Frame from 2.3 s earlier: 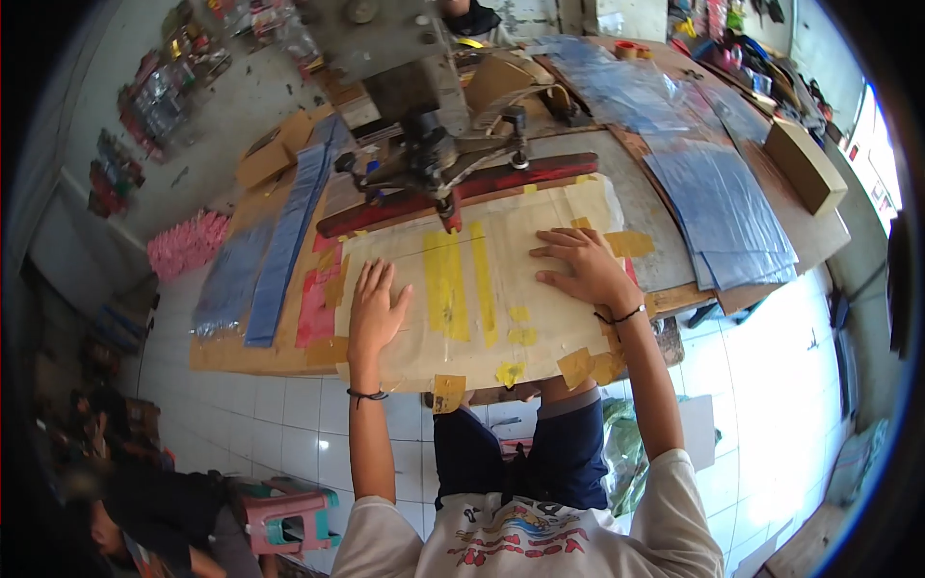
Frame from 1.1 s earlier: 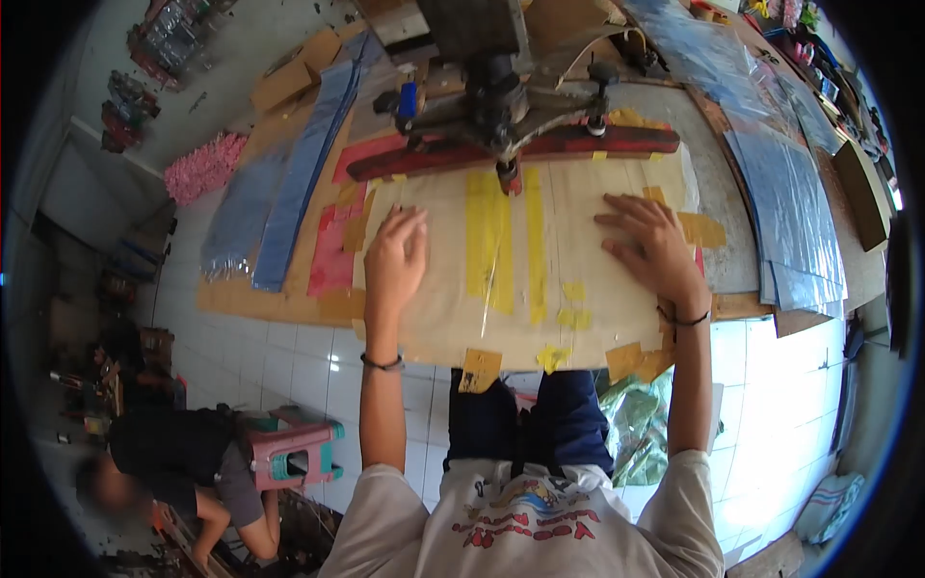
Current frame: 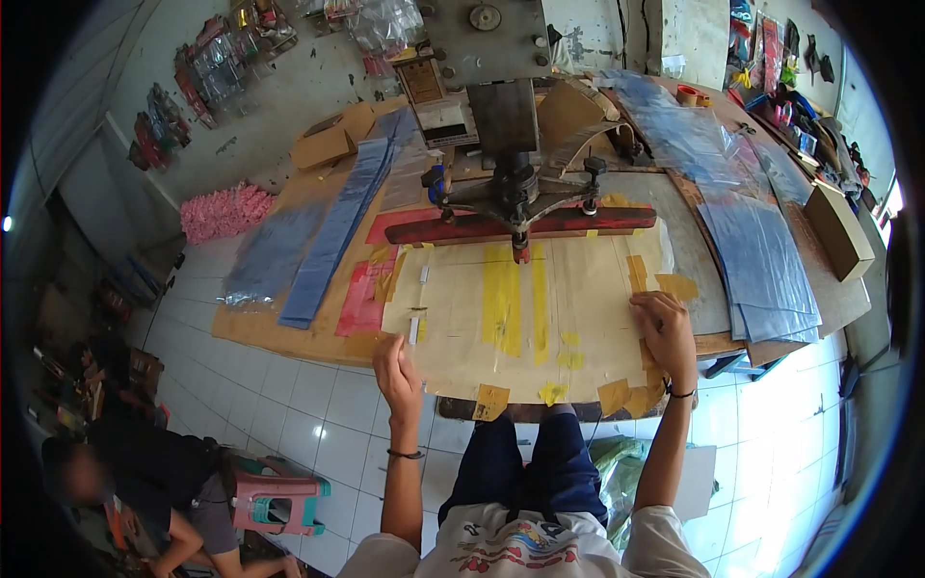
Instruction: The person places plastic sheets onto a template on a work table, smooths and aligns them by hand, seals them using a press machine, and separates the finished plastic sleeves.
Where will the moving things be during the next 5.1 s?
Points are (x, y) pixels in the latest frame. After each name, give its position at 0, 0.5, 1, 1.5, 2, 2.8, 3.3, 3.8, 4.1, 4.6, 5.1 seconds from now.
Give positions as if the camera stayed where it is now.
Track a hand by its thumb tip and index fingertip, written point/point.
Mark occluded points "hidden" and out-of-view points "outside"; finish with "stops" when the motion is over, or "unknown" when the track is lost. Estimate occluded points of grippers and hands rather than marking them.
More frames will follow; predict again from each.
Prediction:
left hand: (403, 353)/(398, 334) (408, 370)/(407, 347) (408, 370)/(407, 348) (409, 370)/(407, 348) (409, 370)/(407, 347) (411, 370)/(408, 348) (409, 372)/(409, 348) (411, 369)/(408, 346) (412, 371)/(410, 347) (402, 374)/(408, 347) (431, 336)/(424, 308)
right hand: (640, 309)/(640, 302) (642, 307)/(640, 300) (642, 308)/(639, 301) (645, 307)/(644, 300) (645, 305)/(643, 300) (648, 305)/(645, 299) (647, 305)/(645, 300) (647, 307)/(645, 299) (646, 308)/(643, 301) (641, 308)/(638, 300) (531, 341)/(529, 306)

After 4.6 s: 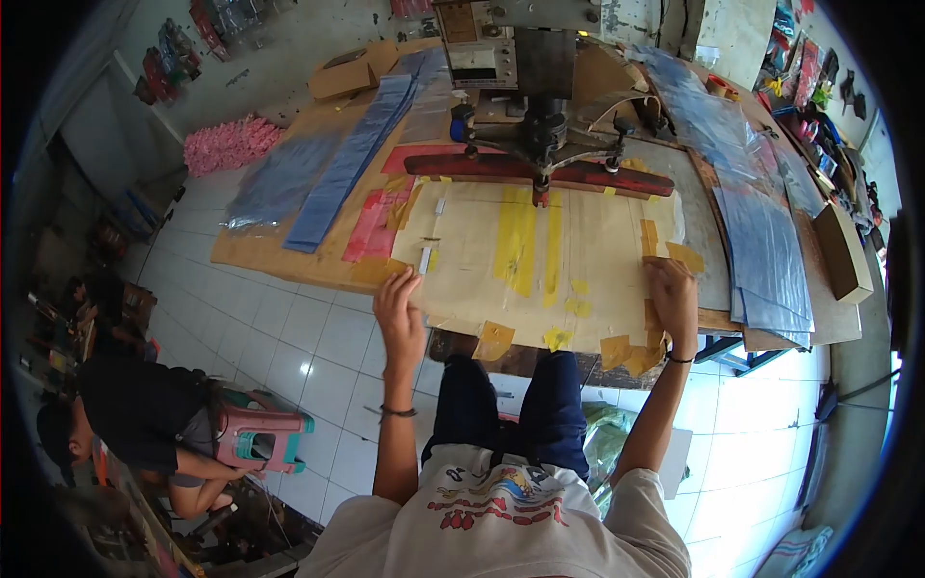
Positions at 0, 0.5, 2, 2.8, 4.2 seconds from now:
clear plastic sleeve: (538, 257) (529, 259) (571, 260) (579, 258) (306, 214)
left hand: (409, 303)/(418, 276) (442, 267)/(438, 239) (601, 262)/(594, 254) (539, 246)/(540, 237) (220, 219)/(222, 220)
right hand: (651, 270)/(649, 262) (542, 283)/(543, 249) (643, 257)/(646, 257) (666, 237)/(668, 234) (664, 250)/(664, 251)

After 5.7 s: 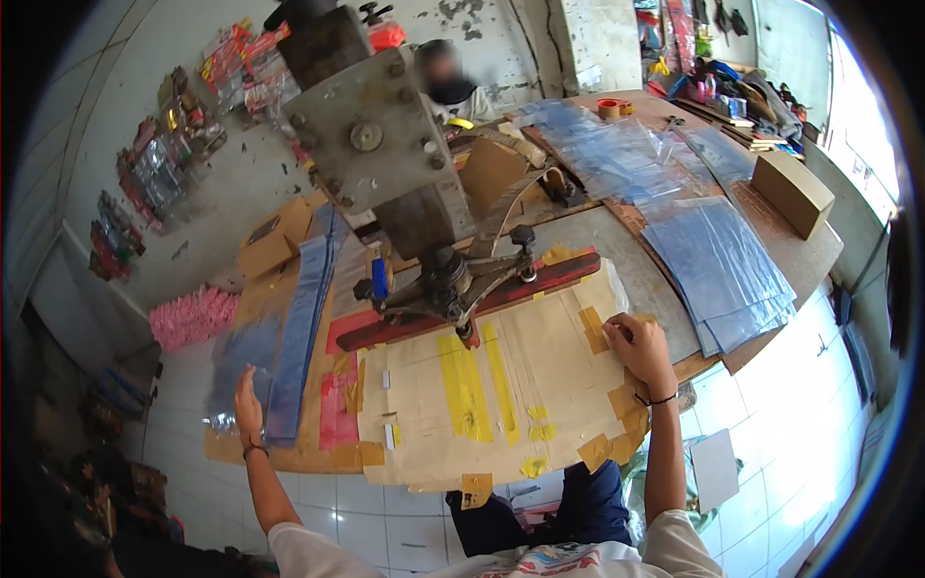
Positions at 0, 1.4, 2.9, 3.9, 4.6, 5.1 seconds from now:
left hand: (248, 380)/(251, 367) (239, 385)/(231, 368) unknown
right hand: (610, 330)/(612, 328) (611, 333)/(612, 329) (605, 344)/(604, 339) (607, 338)/(605, 332) (609, 335)/(605, 329) (655, 202)/(653, 197)

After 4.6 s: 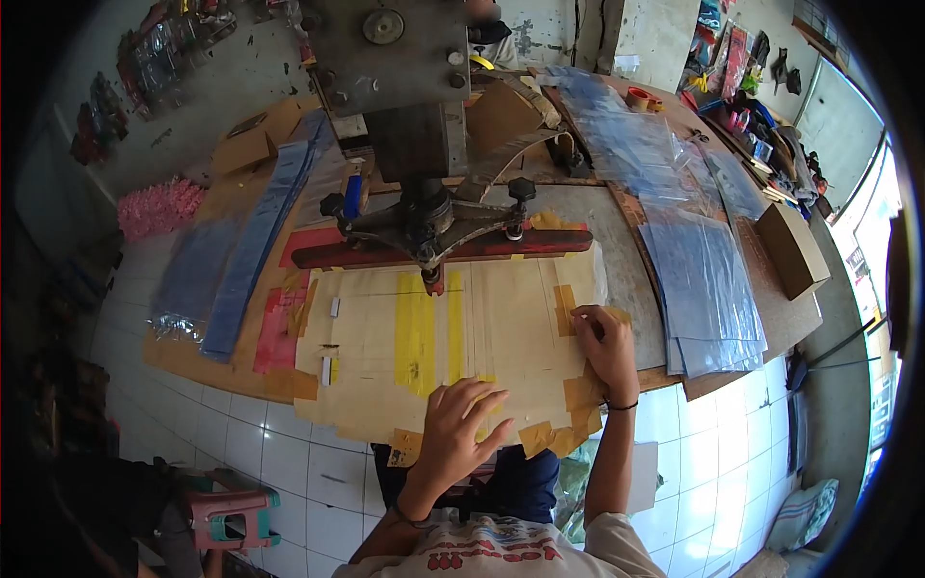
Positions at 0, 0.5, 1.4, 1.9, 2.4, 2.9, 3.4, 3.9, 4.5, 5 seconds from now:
left hand: (510, 425)/(503, 393) (494, 422)/(484, 384) stops
right hand: (582, 322)/(579, 315) (664, 204)/(663, 199) (643, 215)/(647, 201) (643, 215)/(646, 201) (642, 216)/(646, 208) (649, 210)/(646, 205) (653, 212)/(650, 201) (653, 208)/(654, 204) (665, 196)/(663, 190) (656, 196)/(656, 193)

